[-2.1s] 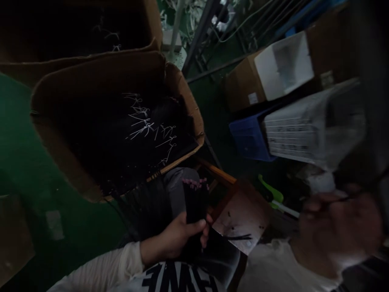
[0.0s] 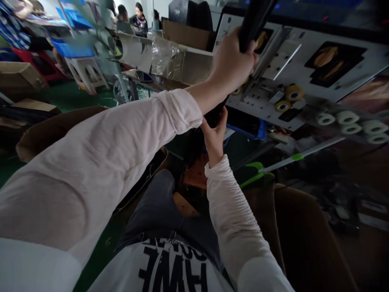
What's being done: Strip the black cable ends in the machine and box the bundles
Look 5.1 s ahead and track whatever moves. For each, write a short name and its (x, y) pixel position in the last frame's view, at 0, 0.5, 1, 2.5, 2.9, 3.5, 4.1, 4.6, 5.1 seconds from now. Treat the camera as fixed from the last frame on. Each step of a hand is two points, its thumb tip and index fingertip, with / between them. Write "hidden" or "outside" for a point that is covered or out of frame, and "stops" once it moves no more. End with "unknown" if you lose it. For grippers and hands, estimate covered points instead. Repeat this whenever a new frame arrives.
bundle of black cables: (228, 85) (240, 105) (244, 114) (157, 144) (181, 190) (200, 162) (230, 91) (248, 111) (249, 115)
right hand: (199, 116)/(217, 99) (194, 154)/(197, 151) (205, 156)/(205, 155) (213, 172)/(212, 167) (220, 182)/(219, 187) (216, 149)/(215, 139) (181, 146)/(184, 145) (201, 159)/(200, 158) (213, 163)/(211, 164)

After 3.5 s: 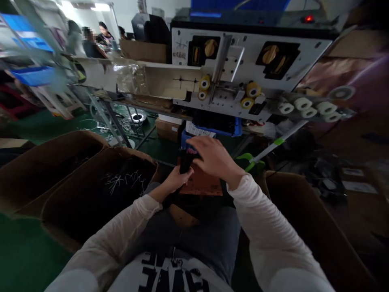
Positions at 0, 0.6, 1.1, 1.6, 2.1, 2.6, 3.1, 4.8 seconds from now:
bundle of black cables: (181, 174) (191, 101) (214, 116) (217, 119) (187, 117) (179, 123) (177, 128) (163, 216)
left hand: (194, 171)/(192, 173) (205, 77)/(205, 85) (240, 43)/(241, 51) (232, 60)/(232, 63) (194, 89)/(196, 96) (181, 97)/(184, 103) (179, 103)/(181, 108) (127, 198)/(130, 194)
right hand: (192, 158)/(189, 149) (160, 161)/(164, 158) (185, 168)/(185, 166) (199, 168)/(198, 170) (203, 170)/(204, 168) (206, 170)/(207, 168) (207, 170)/(207, 167) (203, 194)/(202, 199)

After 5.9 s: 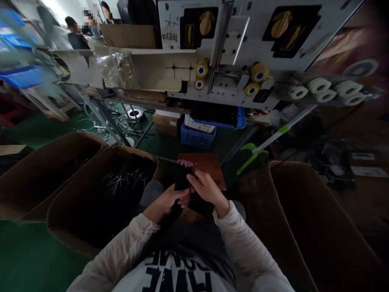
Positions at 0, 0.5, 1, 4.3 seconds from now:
bundle of black cables: (176, 203) (175, 201) (173, 205) (120, 203)
left hand: (190, 191)/(190, 193) (186, 196)/(191, 198) (185, 196)/(191, 198) (126, 191)/(133, 191)
right hand: (187, 176)/(189, 181) (183, 180)/(179, 172) (184, 179)/(186, 156) unknown

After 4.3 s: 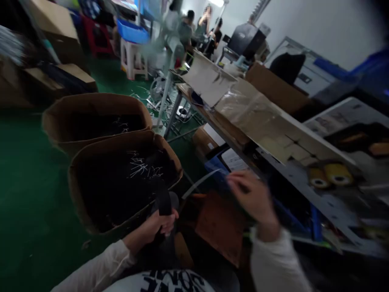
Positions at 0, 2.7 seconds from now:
bundle of black cables: (163, 223) (225, 270)

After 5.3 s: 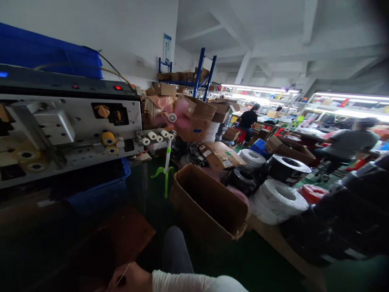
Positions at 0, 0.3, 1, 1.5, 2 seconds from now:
white tie string: (122, 276) (122, 275) outside (111, 280) (111, 281)
right hand: outside/(112, 291) outside outside/(108, 287) (110, 279)/(114, 281) outside/(110, 276)

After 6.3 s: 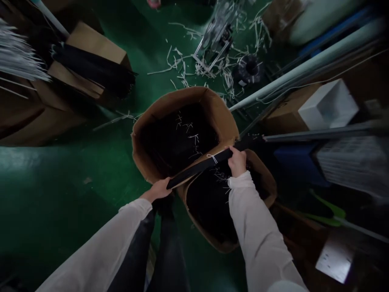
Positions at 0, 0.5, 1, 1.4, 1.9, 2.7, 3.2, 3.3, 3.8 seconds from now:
bundle of black cables: (201, 168) (178, 148) (179, 142) stops
white tie string: (212, 158) (193, 137) stops
left hand: (171, 189)/(172, 180) (167, 160)/(166, 155) (167, 138)/(170, 133) (162, 135)/(166, 131) (169, 129)/(170, 122) (169, 140)/(166, 130) (164, 128)/(162, 123) (162, 130)/(160, 127) unknown
right hand: (229, 144)/(234, 146) (185, 142)/(185, 138) (177, 154)/(177, 151) (182, 135)/(183, 129) (179, 126)/(178, 120) (169, 125)/(169, 120) (173, 131)/(172, 124) (173, 131)/(172, 124) (157, 141)/(155, 137)

